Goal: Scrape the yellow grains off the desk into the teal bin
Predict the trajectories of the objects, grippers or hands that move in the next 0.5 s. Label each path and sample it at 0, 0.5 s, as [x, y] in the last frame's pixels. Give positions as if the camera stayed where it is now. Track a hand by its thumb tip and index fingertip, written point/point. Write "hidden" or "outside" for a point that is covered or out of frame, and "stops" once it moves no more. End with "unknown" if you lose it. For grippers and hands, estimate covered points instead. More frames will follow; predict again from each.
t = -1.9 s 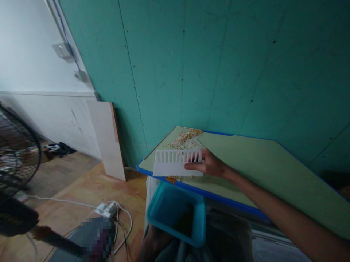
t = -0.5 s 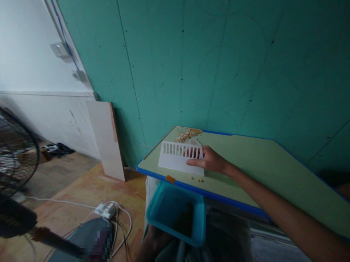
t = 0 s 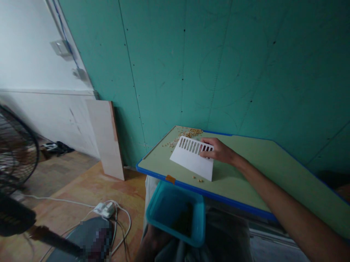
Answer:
white slotted plastic scraper: [192, 157] [184, 163]
right hand: [200, 155]/[203, 152] [192, 161]/[195, 156]

